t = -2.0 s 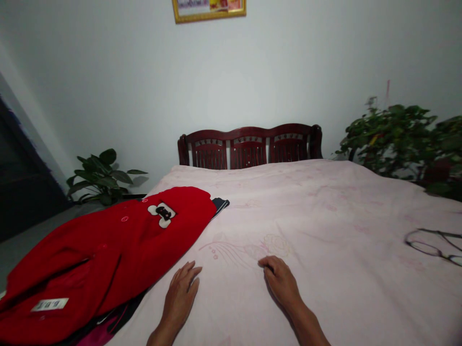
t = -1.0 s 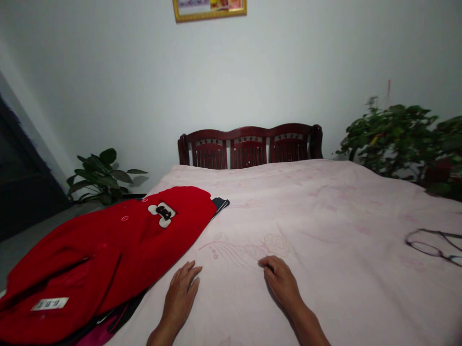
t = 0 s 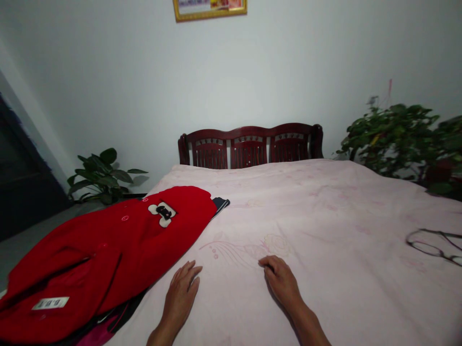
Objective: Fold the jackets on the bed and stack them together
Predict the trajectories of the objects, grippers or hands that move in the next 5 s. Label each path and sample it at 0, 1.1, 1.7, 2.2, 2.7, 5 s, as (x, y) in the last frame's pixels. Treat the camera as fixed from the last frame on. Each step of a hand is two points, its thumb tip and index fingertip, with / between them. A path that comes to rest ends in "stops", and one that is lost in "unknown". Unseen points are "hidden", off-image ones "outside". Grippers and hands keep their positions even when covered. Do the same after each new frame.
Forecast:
red coat with mouse patches: (108, 254) hidden hidden (231, 255) (228, 266) (260, 253)
right hand: (269, 269)/(260, 266) (271, 261)/(265, 253) (272, 263)/(266, 253) (260, 241)/(271, 210) (281, 314)/(253, 262) unknown

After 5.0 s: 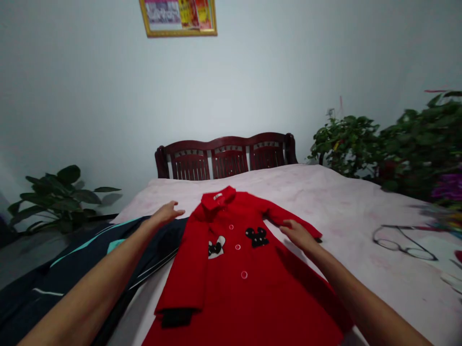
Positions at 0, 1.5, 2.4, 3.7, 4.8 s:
red coat with mouse patches: (242, 274) (226, 254) (225, 260) (222, 293) (226, 301)
left hand: (188, 210)/(180, 204) (159, 258)/(158, 263) (193, 185)/(198, 187) (151, 342)/(161, 316) unknown

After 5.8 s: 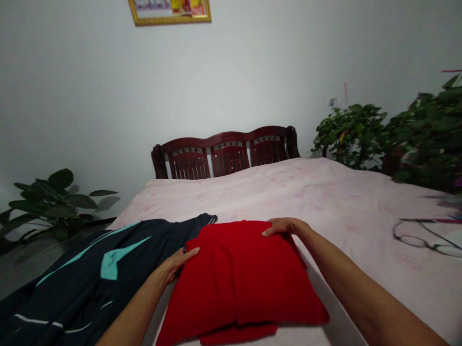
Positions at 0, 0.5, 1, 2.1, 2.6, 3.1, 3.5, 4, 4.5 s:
red coat with mouse patches: (240, 279) (247, 247) (313, 229) (329, 225) stops
left hand: (202, 246)/(200, 249) (211, 227)/(210, 214) (256, 247)/(263, 237) (206, 310)/(212, 291) (192, 320)/(193, 294) (151, 337)/(152, 312) (149, 336)/(152, 313) stops
right hand: (263, 234)/(263, 232) (287, 221)/(282, 212) (378, 229)/(367, 225) (302, 241)/(293, 226) (283, 298)/(278, 276) stops

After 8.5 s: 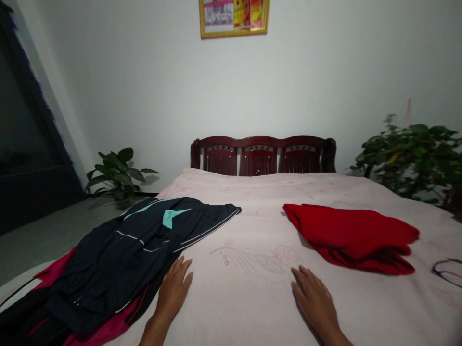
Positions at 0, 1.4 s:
left hand: (188, 272)/(190, 260) (176, 267)/(180, 252)

